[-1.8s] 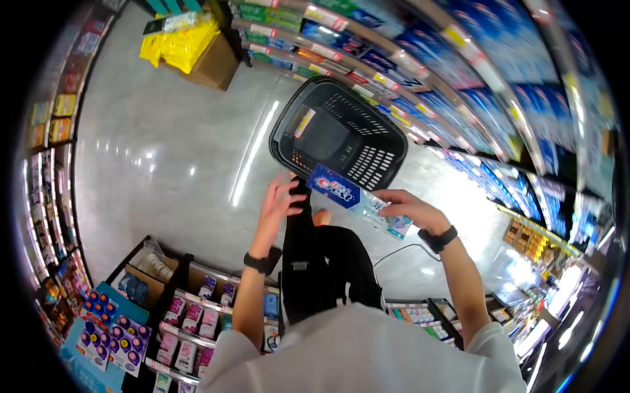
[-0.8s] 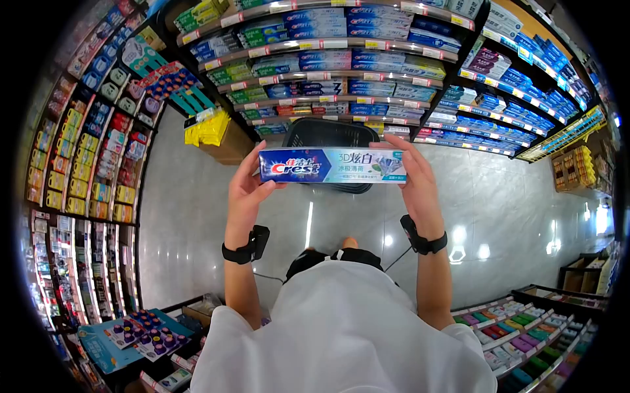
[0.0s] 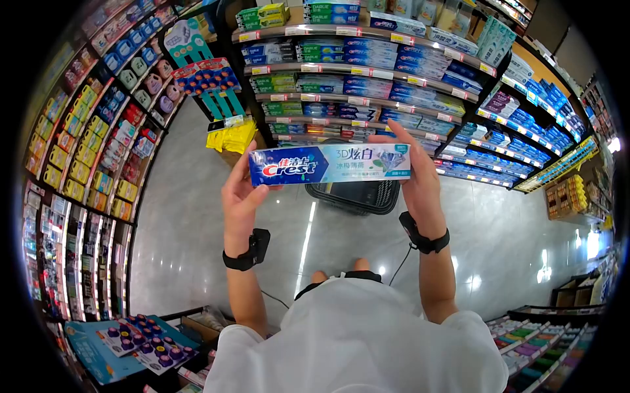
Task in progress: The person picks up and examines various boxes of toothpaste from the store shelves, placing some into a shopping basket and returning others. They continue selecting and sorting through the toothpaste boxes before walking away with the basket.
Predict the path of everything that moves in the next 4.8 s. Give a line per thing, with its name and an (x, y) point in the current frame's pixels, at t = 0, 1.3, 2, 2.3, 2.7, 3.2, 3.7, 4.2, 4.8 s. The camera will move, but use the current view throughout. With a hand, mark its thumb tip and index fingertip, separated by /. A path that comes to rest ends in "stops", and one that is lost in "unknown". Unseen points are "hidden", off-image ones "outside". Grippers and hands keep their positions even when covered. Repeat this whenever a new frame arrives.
blue and white Crest toothpaste box: (330, 164) (390, 164) (379, 138) (364, 125) (344, 119) (343, 120) (370, 149) (398, 161) (406, 170)
left hand: (266, 183)/(252, 143) (357, 160)/(352, 141) (344, 125)/(348, 118) (330, 116)/(333, 111) (309, 115)/(312, 111) (310, 115)/(315, 112) (348, 135)/(351, 131) (386, 147)/(381, 146) (395, 163)/(390, 162)
right hand: (415, 141)/(388, 121) (430, 159)/(417, 155) (420, 136)/(408, 135) (404, 120)/(392, 120) (380, 108)/(370, 110) (379, 109)/(370, 112) (391, 153)/(394, 152) (414, 166)/(416, 168) (422, 167)/(423, 171)

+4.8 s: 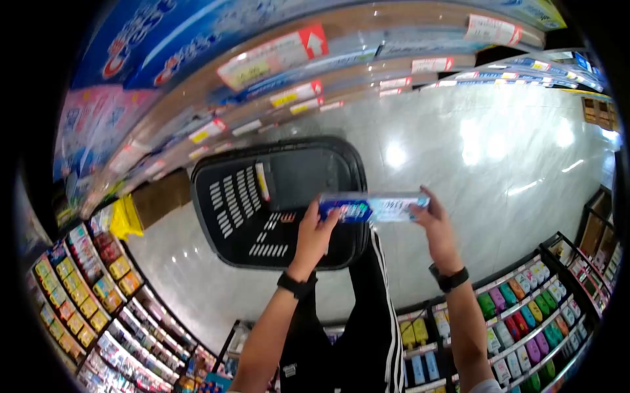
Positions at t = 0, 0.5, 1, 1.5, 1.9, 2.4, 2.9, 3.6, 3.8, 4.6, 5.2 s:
blue and white Crest toothpaste box: (373, 208) (334, 202) (294, 206) (251, 275) (239, 331) hidden hidden hidden hidden hidden hidden
left hand: (337, 209)/(325, 194) (276, 200)/(278, 188) (227, 214)/(236, 200) (206, 276)/(212, 264) (199, 335)/(203, 322) unknown
right hand: (414, 205)/(421, 187) (400, 184)/(386, 174) (359, 179)/(343, 168) (274, 289)/(289, 260) (257, 369)/(271, 342) unknown

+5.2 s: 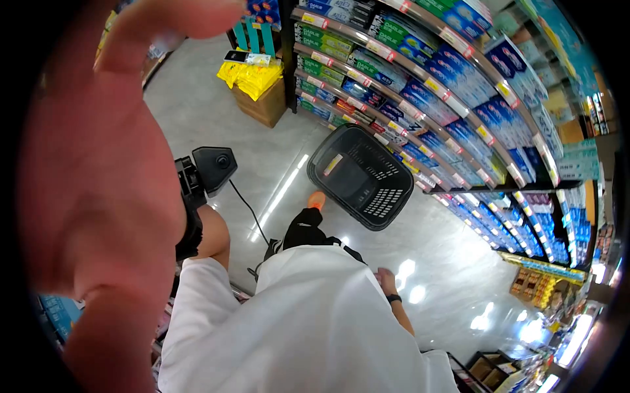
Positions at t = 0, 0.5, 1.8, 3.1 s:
right hand: (377, 266)/(376, 265) (329, 302)/(327, 301) (301, 259)/(301, 256) (289, 142)/(288, 144)

